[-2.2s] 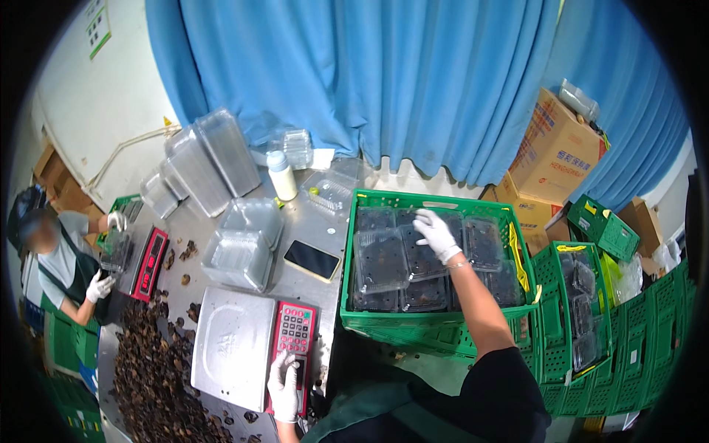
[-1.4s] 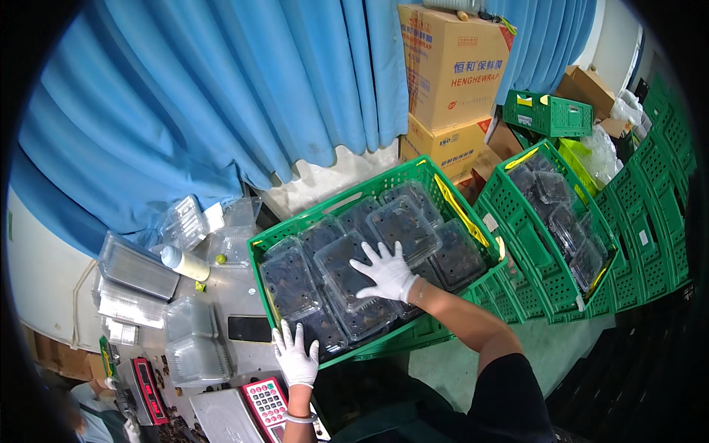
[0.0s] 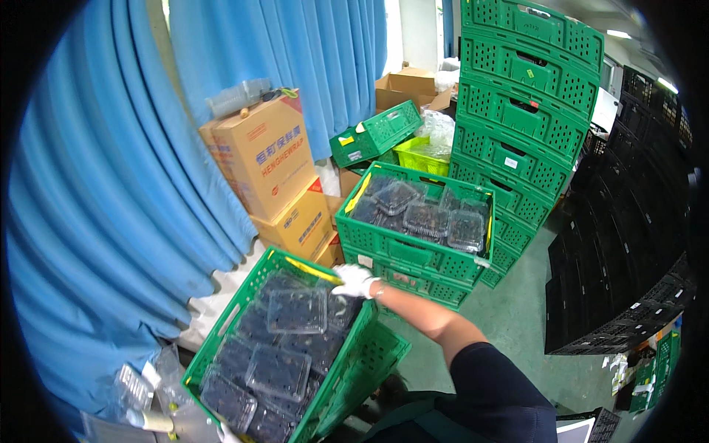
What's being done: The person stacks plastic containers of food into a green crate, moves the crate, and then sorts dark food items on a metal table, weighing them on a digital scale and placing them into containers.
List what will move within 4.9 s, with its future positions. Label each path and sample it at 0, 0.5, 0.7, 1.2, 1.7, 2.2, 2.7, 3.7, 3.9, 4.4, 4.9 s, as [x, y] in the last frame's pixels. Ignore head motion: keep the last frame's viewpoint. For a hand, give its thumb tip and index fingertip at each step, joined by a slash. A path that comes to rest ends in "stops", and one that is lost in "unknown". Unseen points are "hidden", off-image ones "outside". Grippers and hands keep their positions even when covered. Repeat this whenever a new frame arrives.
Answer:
green crate of filled containers: [282, 352] [294, 330] [322, 319] [399, 212] [429, 206] [440, 196] [422, 190] [418, 193] [418, 193] [418, 193] hidden
empty green folding crate: [371, 360] [371, 360] [371, 360] [371, 360] [371, 360] [371, 360] [371, 360] [371, 360] [371, 360] [371, 360] [310, 378]
filled clear plastic container: [278, 372] [281, 371] [295, 341] [348, 230] [388, 168] [419, 150] [405, 152] [402, 155] [402, 155] [402, 155] hidden
left hand: [217, 412]/[216, 406] [219, 361]/[221, 357] [221, 335]/[223, 331] [257, 200]/[261, 205] [331, 150]/[325, 158] [355, 180]/[348, 168] [366, 189]/[362, 186] [426, 311]/[411, 303] [418, 368]/[405, 366] outside outside
right hand: [335, 292]/[336, 268] [327, 284]/[330, 284] [359, 272]/[363, 271] [495, 183]/[487, 190] [508, 191]/[509, 196] [505, 185]/[504, 193] [497, 186]/[495, 192] [484, 282]/[478, 287] [455, 332]/[455, 335] [386, 345]/[384, 346] [316, 370]/[313, 361]

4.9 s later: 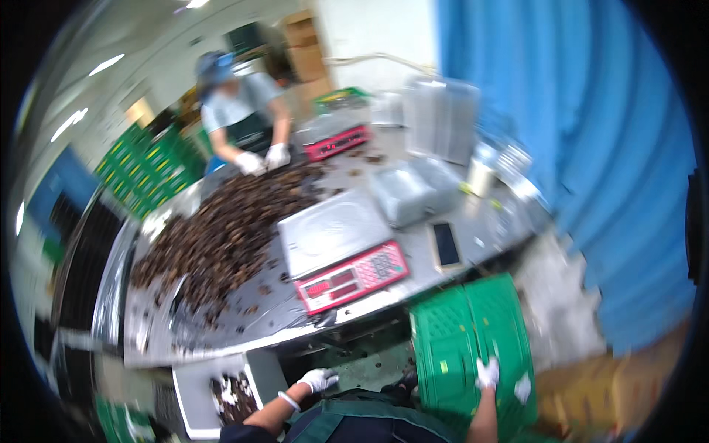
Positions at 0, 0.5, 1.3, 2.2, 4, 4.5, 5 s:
empty green folding crate: [471, 354] [471, 320] [462, 304] [478, 337] [433, 305] stops
empty clear clamshell container: [414, 189] [414, 189] [414, 189] [414, 189] [414, 189] [413, 188] [441, 163]
left hand: [333, 383]/[329, 379] [348, 388]/[344, 383] [462, 351]/[472, 335] [421, 346]/[431, 325] [77, 356]/[70, 367] unknown
right hand: [473, 361]/[482, 360] [526, 331]/[528, 333] [455, 346]/[462, 345] [447, 284]/[447, 294] [387, 220]/[393, 205] [399, 196]/[408, 198] [439, 161]/[438, 162]

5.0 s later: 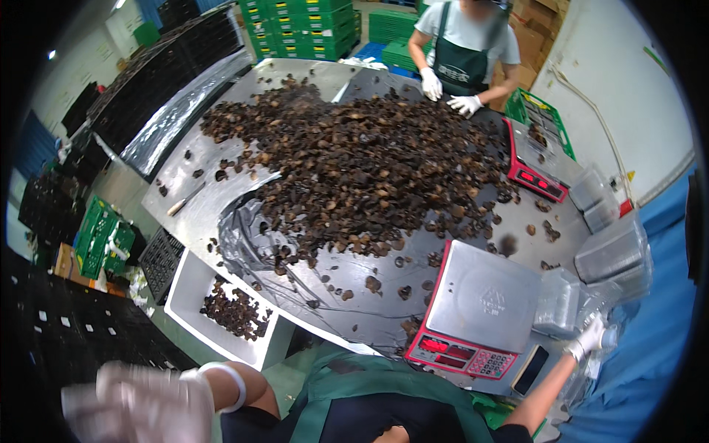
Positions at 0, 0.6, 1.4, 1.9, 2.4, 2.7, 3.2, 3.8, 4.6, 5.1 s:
empty clear clamshell container: [593, 310] [501, 311] [525, 298] [525, 298] [525, 298] [525, 298] [525, 298] [525, 298] hidden hidden
left hand: outside/[98, 425] [270, 208]/[268, 202] [365, 207]/[363, 193] [345, 203]/[348, 186] [254, 159]/[250, 154] [297, 136]/[296, 130] [329, 141]/[334, 145] [419, 150]/[415, 142] [283, 210]/[277, 192] [226, 231]/[222, 216]
right hand: [597, 318]/[595, 314] [469, 348]/[486, 335] [350, 241]/[352, 231] [359, 158]/[360, 152] [313, 114]/[322, 100] [308, 122]/[317, 115] [331, 128]/[344, 124] [421, 140]/[427, 139] [324, 215]/[313, 199] [344, 197]/[348, 184]

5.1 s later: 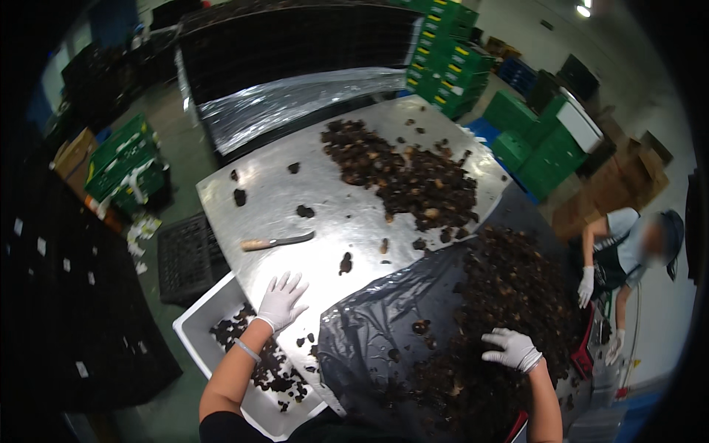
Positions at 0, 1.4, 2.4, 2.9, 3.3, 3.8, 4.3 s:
white plastic bin: [249, 360] [249, 360] [249, 360] [185, 325] [165, 304] [197, 321] [281, 319]
left hand: [309, 308]/[309, 285] outside [164, 396]/[168, 395] [144, 333]/[149, 337] [132, 263]/[135, 267] [143, 241]/[146, 244] [156, 215]/[164, 208]
right hand: [481, 361]/[483, 340] outside [263, 378]/[272, 380] [219, 296]/[226, 292] [185, 287]/[195, 287] [186, 328]/[194, 334] [265, 257]/[282, 277]

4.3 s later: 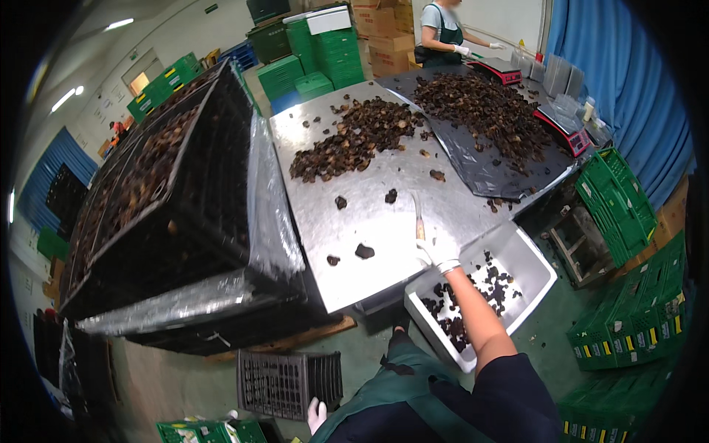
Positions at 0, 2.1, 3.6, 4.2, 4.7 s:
curved knife with wooden handle: [420, 219] [449, 211] stops
bunch of dark food pieces: [357, 138] [352, 133] [363, 159] [480, 84] [368, 139]
left hand: [323, 405]/[312, 397] [392, 133]/[386, 118] [358, 138]/[357, 134] [455, 64]/[453, 55] [330, 180]/[324, 175]
right hand: [415, 247]/[432, 238] [484, 112]/[471, 109] [372, 141]/[370, 139] [498, 104]/[488, 105] [420, 132]/[417, 132]

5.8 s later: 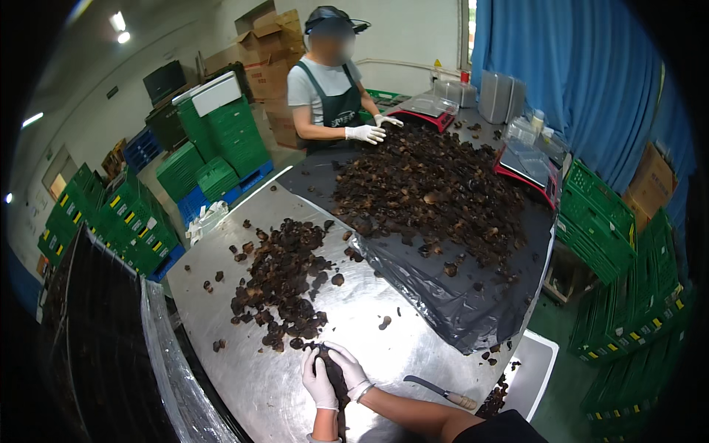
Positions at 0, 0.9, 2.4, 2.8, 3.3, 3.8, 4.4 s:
bunch of dark food pieces: [331, 371] [278, 283] [347, 281] [330, 325] [316, 338] [329, 360] [439, 183]
left hand: [319, 360]/[318, 350] [231, 337]/[218, 333] [328, 265]/[330, 260] [316, 178]/[319, 166] [300, 346]/[293, 333] [309, 352]/[315, 342] [382, 155]/[376, 144]
right hand: [331, 351]/[324, 342] [344, 244]/[341, 235] [356, 270]/[348, 264] [461, 198]/[449, 200] [319, 323]/[313, 308] [326, 348]/[325, 339] [472, 184]/[458, 184]

